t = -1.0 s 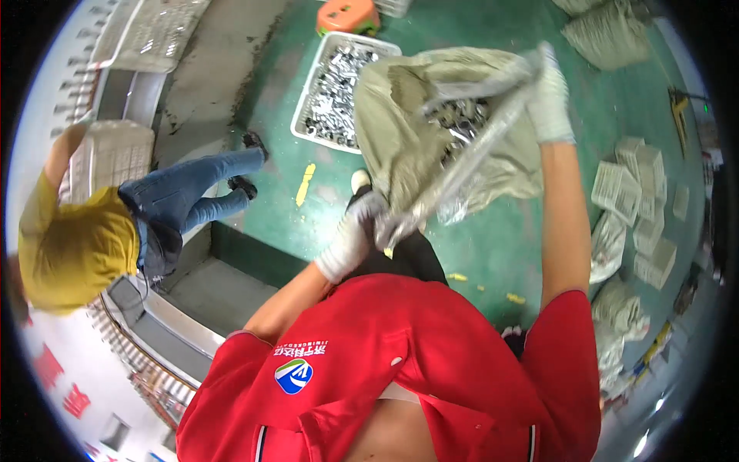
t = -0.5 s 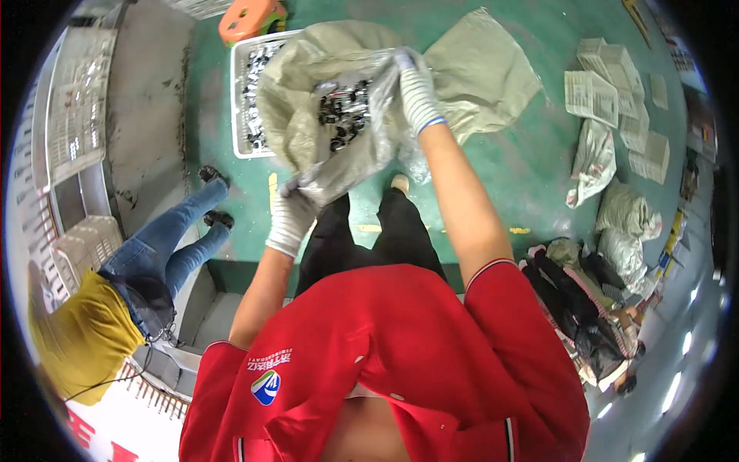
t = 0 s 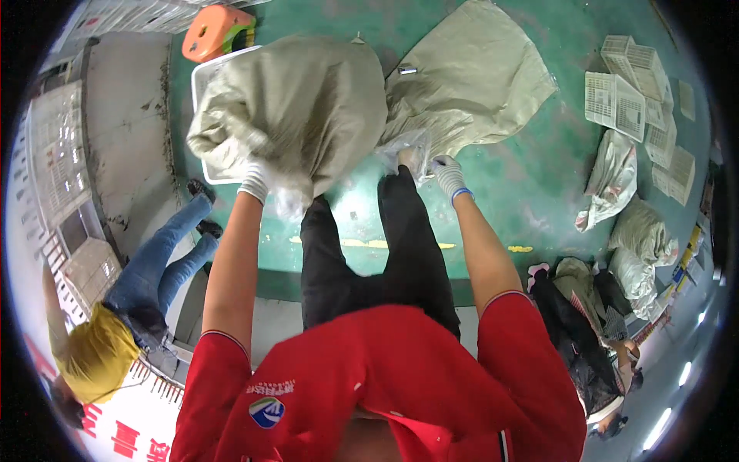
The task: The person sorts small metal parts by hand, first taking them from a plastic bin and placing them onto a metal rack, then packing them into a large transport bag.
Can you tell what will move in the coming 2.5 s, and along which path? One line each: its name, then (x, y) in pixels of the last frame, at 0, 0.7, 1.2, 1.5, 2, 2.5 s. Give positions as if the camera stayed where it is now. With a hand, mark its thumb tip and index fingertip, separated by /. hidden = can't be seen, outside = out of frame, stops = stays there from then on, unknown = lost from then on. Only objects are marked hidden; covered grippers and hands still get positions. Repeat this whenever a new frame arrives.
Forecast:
large woven sack of metal parts: (294, 112) (276, 204) (318, 133) (330, 113) (240, 181) (240, 181)
shiny metal part: (408, 70) (423, 73) (393, 17) outside (101, 280) (99, 296)
left hand: (246, 149)/(254, 150) (176, 373)/(183, 371) (274, 195)/(281, 190) (277, 186)/(277, 175) (197, 199)/(229, 141) (172, 217)/(147, 202)
right hand: (432, 160)/(431, 159) (440, 84)/(436, 73) (449, 51)/(435, 39) (444, 21)/outside (235, 109)/(224, 69) (167, 188)/(153, 167)

